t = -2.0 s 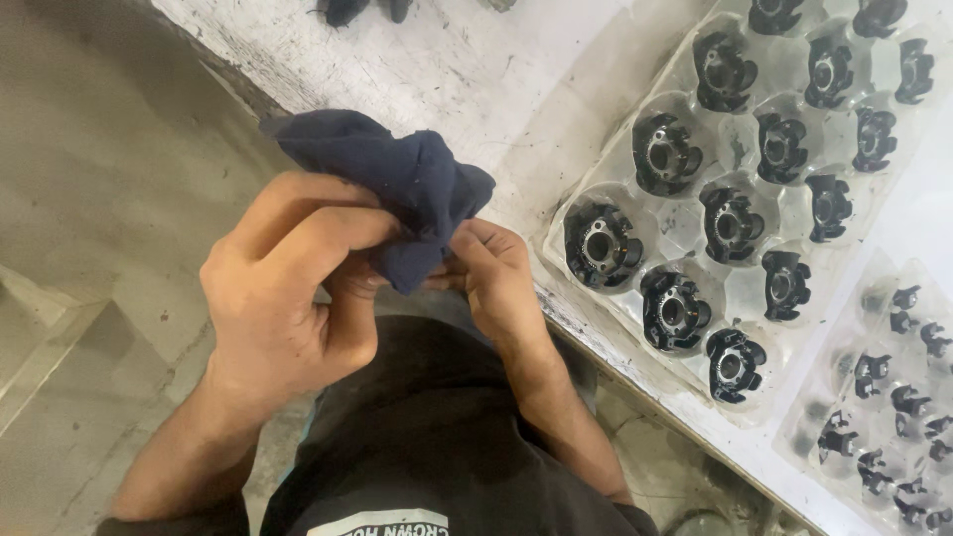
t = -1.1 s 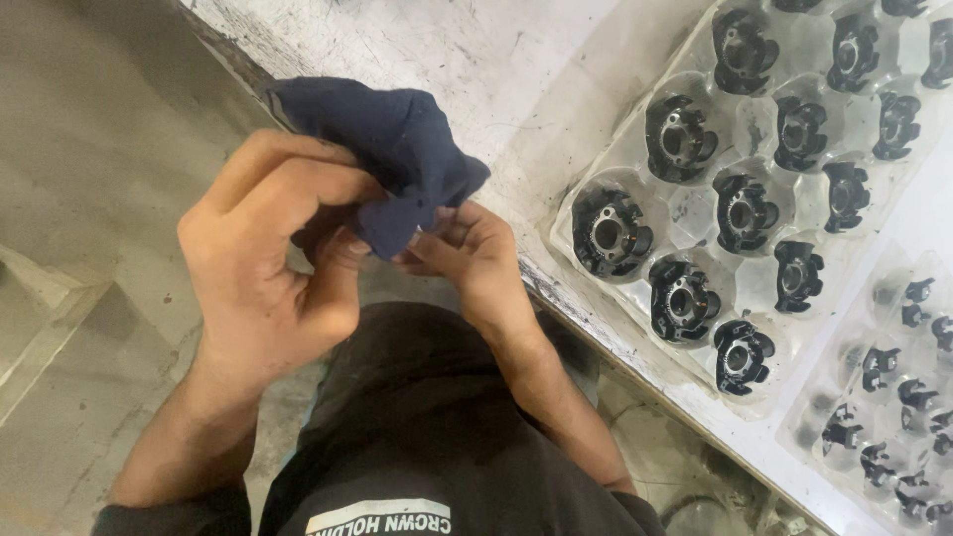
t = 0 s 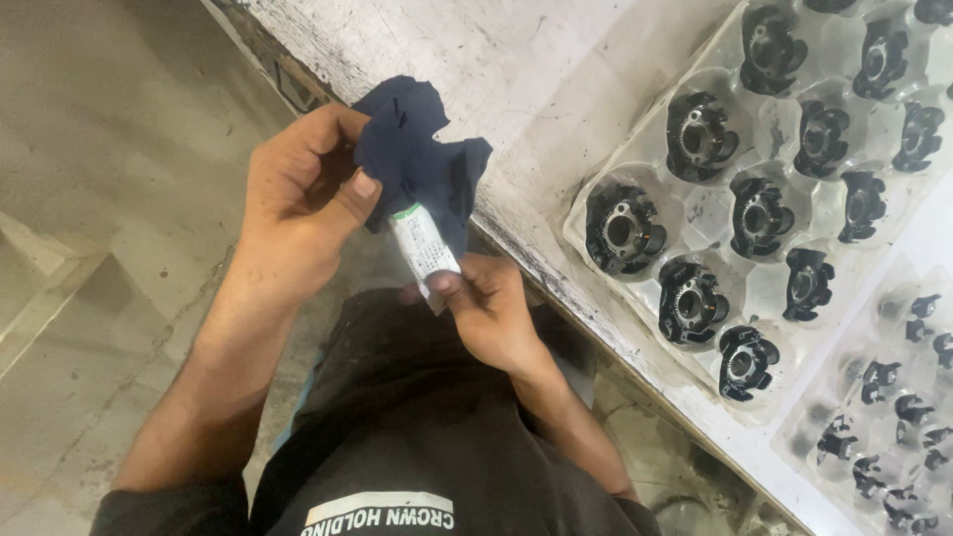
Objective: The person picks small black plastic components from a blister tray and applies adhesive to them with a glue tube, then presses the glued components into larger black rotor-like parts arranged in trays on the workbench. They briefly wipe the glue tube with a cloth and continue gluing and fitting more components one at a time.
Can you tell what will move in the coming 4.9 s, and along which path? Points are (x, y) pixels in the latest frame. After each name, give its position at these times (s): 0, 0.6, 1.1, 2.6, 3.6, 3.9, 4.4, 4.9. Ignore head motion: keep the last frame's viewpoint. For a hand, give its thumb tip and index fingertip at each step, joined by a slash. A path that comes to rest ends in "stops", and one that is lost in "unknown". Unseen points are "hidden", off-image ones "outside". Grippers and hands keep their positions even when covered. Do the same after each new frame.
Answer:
dark blue cloth: (417, 156) (421, 170) (427, 181) (412, 178) (431, 187) (436, 190) (445, 196) (439, 205)
blue and white glue tube: (424, 250) (431, 264) (436, 262) (439, 270) (442, 283) (447, 315) (441, 323) (448, 323)
left hand: (384, 173)/(389, 157) (396, 187)/(399, 175) (402, 204)/(402, 187) (385, 206)/(383, 202) (397, 212)/(397, 205) (373, 196)/(403, 169) (364, 196)/(412, 151) (374, 236)/(396, 215)
right hand: (433, 276)/(417, 291) (449, 273)/(441, 294) (427, 299)/(424, 295) (476, 283)/(455, 300) (460, 327)/(442, 307) (474, 399)/(493, 369) (464, 413)/(469, 414) (494, 389)/(508, 351)

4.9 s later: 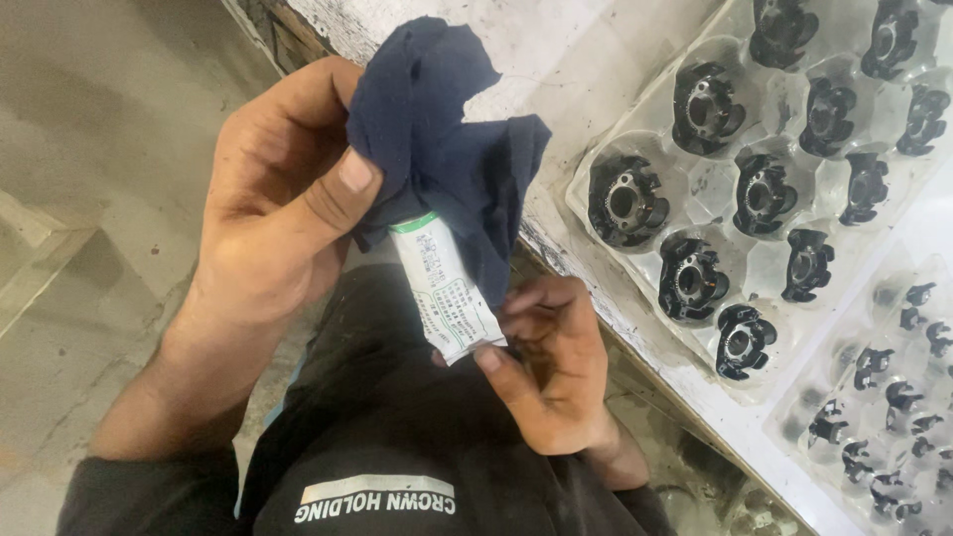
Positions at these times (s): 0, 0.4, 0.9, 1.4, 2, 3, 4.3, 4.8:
dark blue cloth: (439, 141) (453, 154) (493, 184) (477, 165) (459, 157) (471, 175) (431, 167) outside
blue and white glue tube: (444, 286) (454, 281) (469, 308) (468, 293) (457, 281) (513, 288) (508, 252) (497, 255)
left hand: (369, 170)/(394, 153) (391, 192)/(403, 168) (420, 178)/(452, 164) (422, 207)/(432, 186) (403, 177)/(414, 164) (435, 237)/(427, 212) (385, 212)/(402, 188) outside
right hand: (490, 354)/(505, 315) (490, 324)/(493, 305) (463, 412)/(470, 388) (464, 336)/(523, 333) (487, 336)/(509, 340) (509, 346)/(527, 249) (515, 260)/(555, 240) (528, 268)/(509, 233)

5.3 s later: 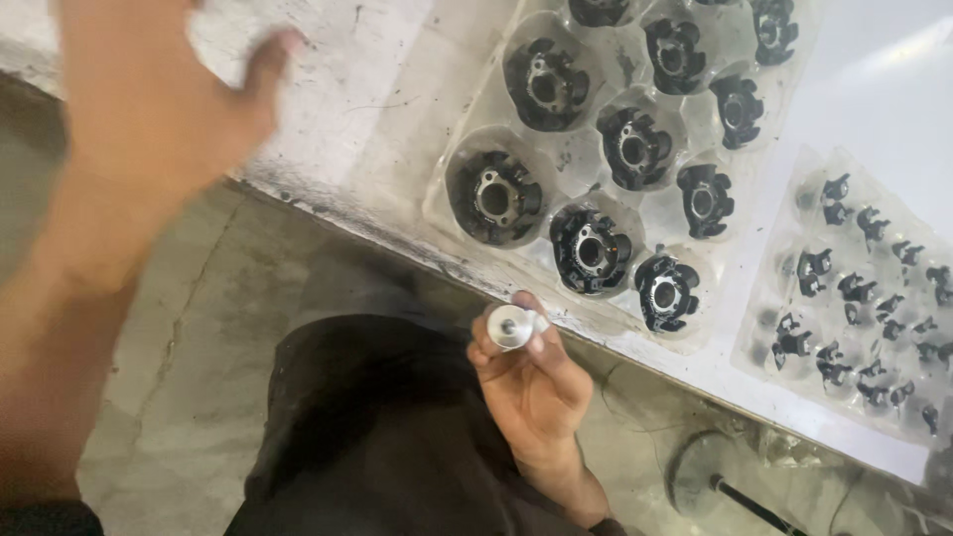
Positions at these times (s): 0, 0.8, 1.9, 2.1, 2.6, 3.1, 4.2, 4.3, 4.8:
dark blue cloth: (94, 40) (228, 6) stops
blue and white glue tube: (514, 326) (657, 352) (627, 396) (635, 401) (635, 406) (638, 407) (631, 384) (630, 383) (724, 383)
black rotor-like part: (494, 197) (511, 274) (610, 309) (609, 307) (597, 305) (583, 303) (545, 276) (544, 275) (531, 212)
left hand: (278, 64)/(258, 1) (488, 341)/(499, 240) (593, 324)/(632, 270) (591, 316)/(629, 278) (579, 311)/(618, 273) (528, 262)/(581, 247) (473, 221)/(549, 220) (471, 221)/(546, 224) (508, 146)/(514, 153)
right hand: (541, 344)/(519, 302) (668, 376)/(683, 339) (627, 405)/(675, 420) (628, 407)/(678, 425) (633, 415)/(678, 432) (634, 415)/(682, 433) (635, 392)/(682, 408) (633, 390)/(680, 404) (748, 406)/(768, 395)

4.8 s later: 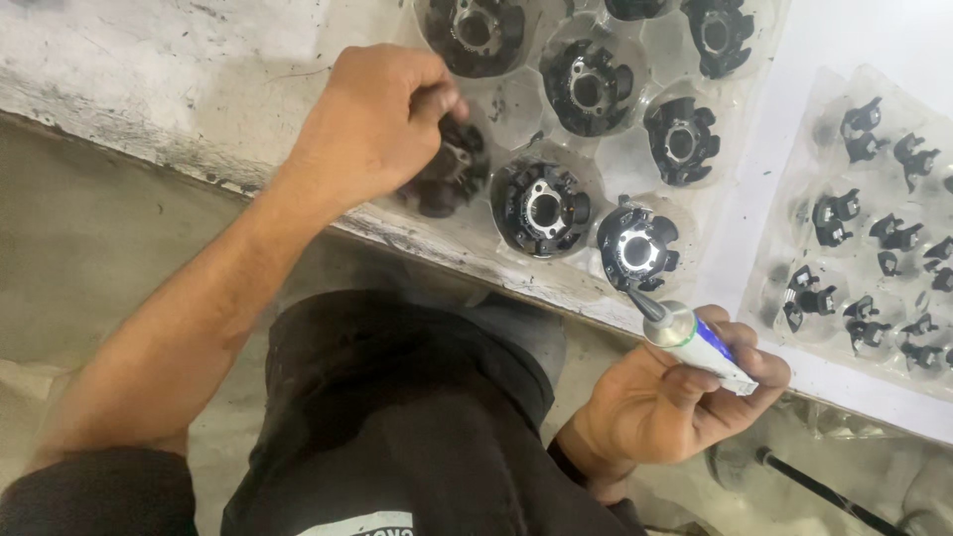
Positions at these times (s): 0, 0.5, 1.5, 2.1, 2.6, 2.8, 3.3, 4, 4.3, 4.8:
blue and white glue tube: (692, 342) (673, 340) (629, 317) (599, 397) (594, 392) (595, 396) (598, 396) (616, 385) (604, 379) (684, 360)
black rotor-like part: (474, 30) (474, 30) (422, 150) (470, 273) (474, 277) (475, 264) (479, 246) (490, 256) (488, 249) (474, 45)
left hand: (445, 97)/(456, 106) (441, 57)/(510, 88) (371, 215)/(420, 74) (453, 307)/(516, 225) (488, 295)/(542, 233) (487, 282)/(541, 226) (480, 259)/(528, 215) (411, 181)/(513, 188) (413, 177)/(510, 184) outside
right hand: (717, 368)/(745, 354) (690, 369)/(718, 350) (638, 356)/(672, 329) (592, 425)/(652, 430) (592, 402)/(644, 426) (591, 405)/(640, 430) (597, 401)/(649, 432) (614, 405)/(674, 431) (595, 391)/(655, 413) (692, 385)/(740, 383)

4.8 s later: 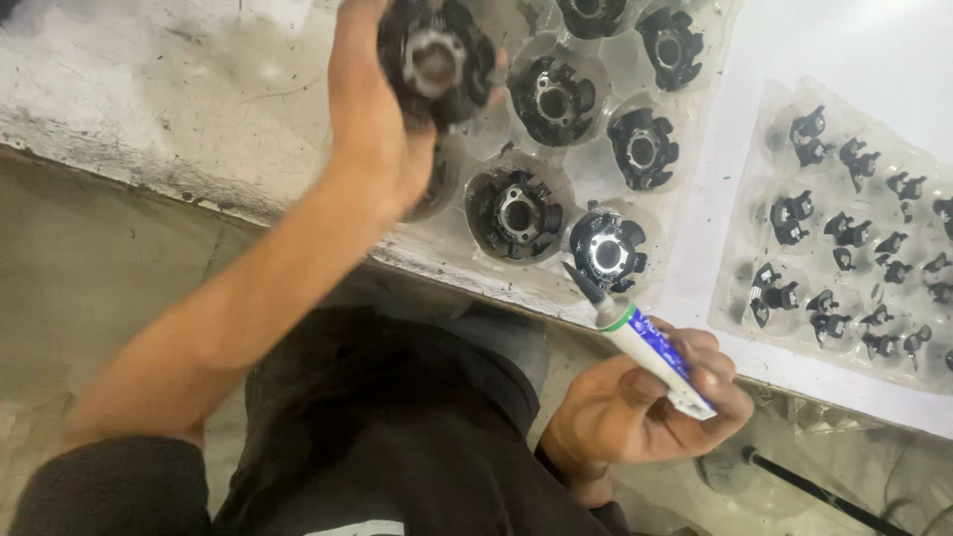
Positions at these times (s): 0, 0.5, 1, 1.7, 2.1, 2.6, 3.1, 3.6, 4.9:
blue and white glue tube: (648, 351) (678, 341) (687, 319) (599, 379) (581, 376) (586, 375) (599, 371) (595, 364) (646, 393)
black rotor-like part: (436, 63) (441, 51) (445, 38) stops
black rotor-like part: (552, 100) (552, 100) (558, 139) (509, 255) (512, 267) (511, 252) (482, 250) (488, 253) (557, 96)
left hand: (369, 11)/(436, 22) (495, 59)/(513, 38) (546, 196)/(525, 160) (474, 292)/(533, 212) (490, 284)/(551, 222) (491, 258)/(543, 223) (403, 212)/(481, 171) (424, 203)/(497, 185) (575, 5)/(569, 26)
right hand: (656, 374)/(701, 370) (699, 370)/(726, 357) (695, 343)/(728, 322) (607, 390)/(653, 408) (575, 395)/(625, 407) (576, 384)/(629, 407) (601, 390)/(652, 408) (590, 377)/(640, 396) (654, 423)/(700, 430)

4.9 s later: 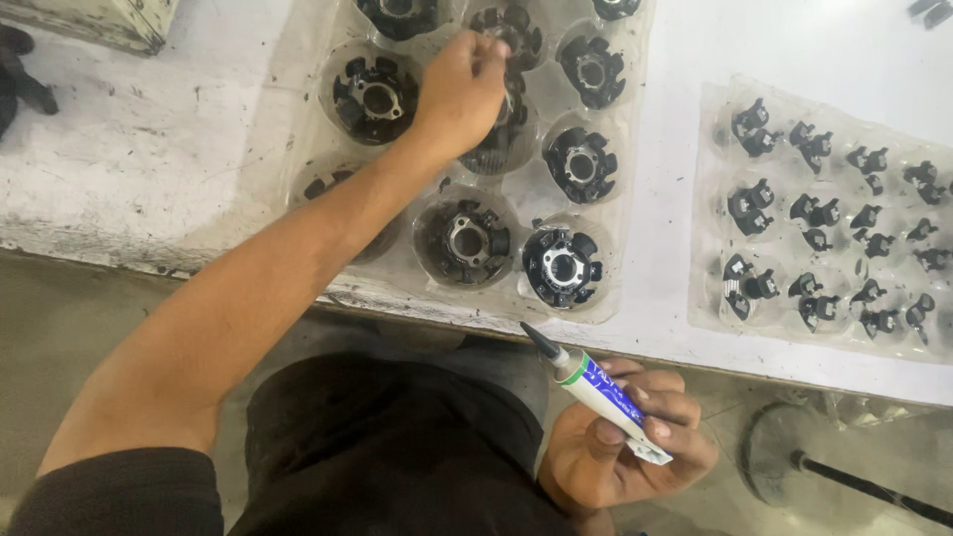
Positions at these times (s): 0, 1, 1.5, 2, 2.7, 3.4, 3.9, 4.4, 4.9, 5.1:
blue and white glue tube: (603, 396) (589, 381) (609, 368) (577, 369) (553, 431) (543, 417) (553, 420) (558, 406) (550, 401) (558, 388)
black rotor-like part: (465, 241) (465, 241) (461, 254) (388, 290) (343, 353) (374, 317) (379, 310) (419, 302) (426, 295) (421, 275)
left hand: (497, 49)/(499, 66) (436, 240)/(448, 226) (484, 284)/(456, 246) (367, 354)/(354, 184) (409, 358)/(458, 282) (416, 329)/(469, 269) (350, 285)/(427, 230) (370, 268)/(444, 237) (365, 252)/(449, 237) (360, 230)/(445, 224)
right hand: (613, 425)/(661, 427) (602, 405)/(644, 401) (625, 394)/(656, 386) (585, 403)/(618, 377) (555, 441)/(608, 459) (545, 423)/(588, 441) (554, 426)/(608, 443) (560, 415)/(612, 439) (554, 410)/(603, 432) (559, 408)/(614, 420)

